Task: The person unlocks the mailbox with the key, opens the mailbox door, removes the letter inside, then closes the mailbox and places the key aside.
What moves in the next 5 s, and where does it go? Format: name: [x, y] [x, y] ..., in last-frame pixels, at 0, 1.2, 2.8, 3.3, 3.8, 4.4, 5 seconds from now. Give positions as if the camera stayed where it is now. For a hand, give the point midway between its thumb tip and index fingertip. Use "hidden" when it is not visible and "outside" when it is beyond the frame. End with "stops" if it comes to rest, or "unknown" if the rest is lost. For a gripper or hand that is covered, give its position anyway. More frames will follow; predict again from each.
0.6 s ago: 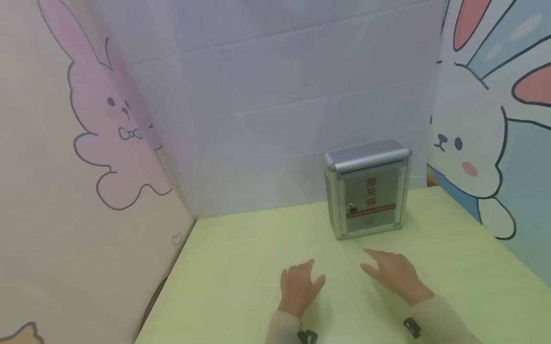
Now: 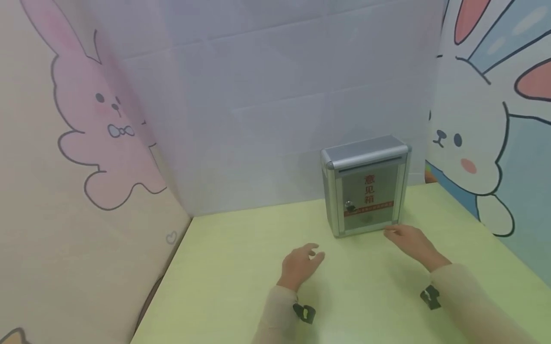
silver metal mailbox: [366, 188] [366, 188] [363, 189] [361, 194] [356, 200] [352, 208] [346, 217]
left hand: [320, 250] [330, 209] [333, 198] [330, 200] [320, 205] [313, 212] [301, 224]
right hand: [384, 230] [407, 188] unknown

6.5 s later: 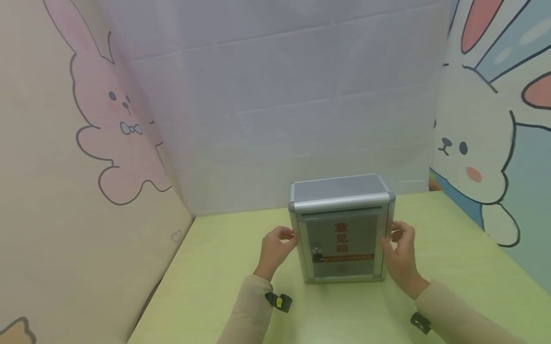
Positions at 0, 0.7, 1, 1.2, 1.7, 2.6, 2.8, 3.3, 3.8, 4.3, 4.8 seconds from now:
right hand: [381, 231] [321, 254] [321, 257] [320, 260] [319, 262] [319, 262] [320, 263] [321, 265] [319, 267] stops

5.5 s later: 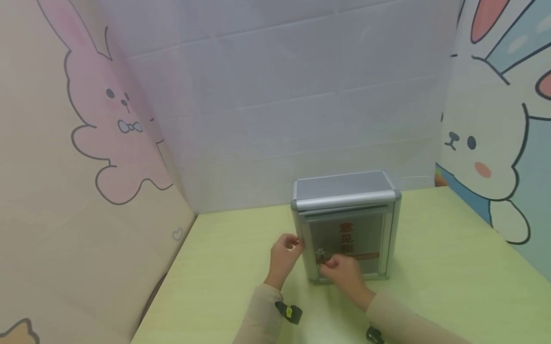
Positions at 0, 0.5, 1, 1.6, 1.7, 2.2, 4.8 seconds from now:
small keys with black head: [322, 257] [323, 260] [325, 264] [327, 267] [327, 268] [331, 272] [337, 281]
right hand: [322, 271] [324, 273] [326, 277] [330, 280] [330, 281] [334, 285] [344, 294]

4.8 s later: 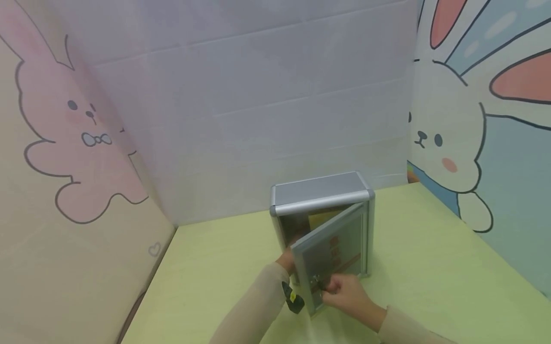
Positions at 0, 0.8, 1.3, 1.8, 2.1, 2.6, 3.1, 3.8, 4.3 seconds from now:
yellow envelope: hidden hidden hidden [305, 234] [302, 237] [294, 258] [289, 267] [272, 278] [263, 283]

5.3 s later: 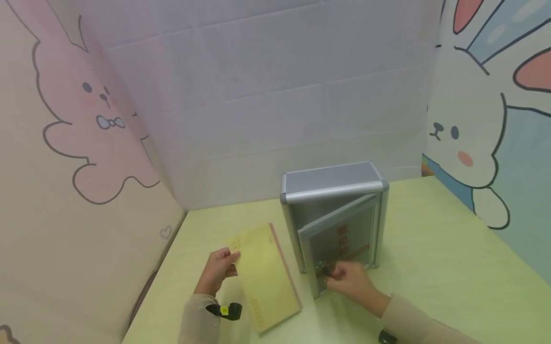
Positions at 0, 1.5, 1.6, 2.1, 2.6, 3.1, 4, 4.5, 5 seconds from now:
yellow envelope: [266, 277] [274, 281] [274, 282] [277, 284] [276, 285] [276, 288] [278, 289] [279, 291] [286, 297]
left hand: [239, 256] [247, 261] [247, 262] [248, 265] [248, 265] [247, 270] [248, 276] [248, 278] [245, 270]

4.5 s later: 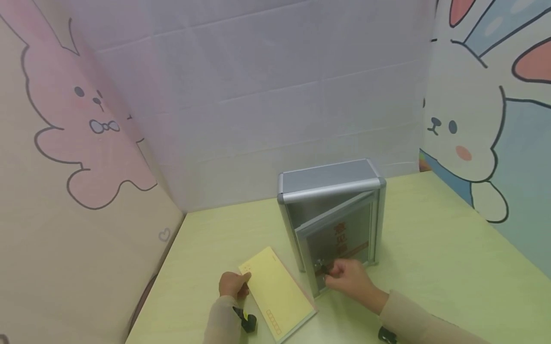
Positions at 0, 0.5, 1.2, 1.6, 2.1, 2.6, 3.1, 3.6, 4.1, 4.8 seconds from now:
small keys with black head: [323, 268] [322, 267] [322, 269] [323, 268] [323, 269] [319, 264] [316, 258] [315, 254] [312, 252] [312, 249]
left hand: [247, 280] [244, 272] [273, 239] [283, 233] [286, 231] [286, 235] [288, 237] stops
right hand: [331, 282] [330, 281] [331, 282] [331, 282] [330, 282] [327, 278] [322, 272] [319, 268] [317, 265] [314, 262]

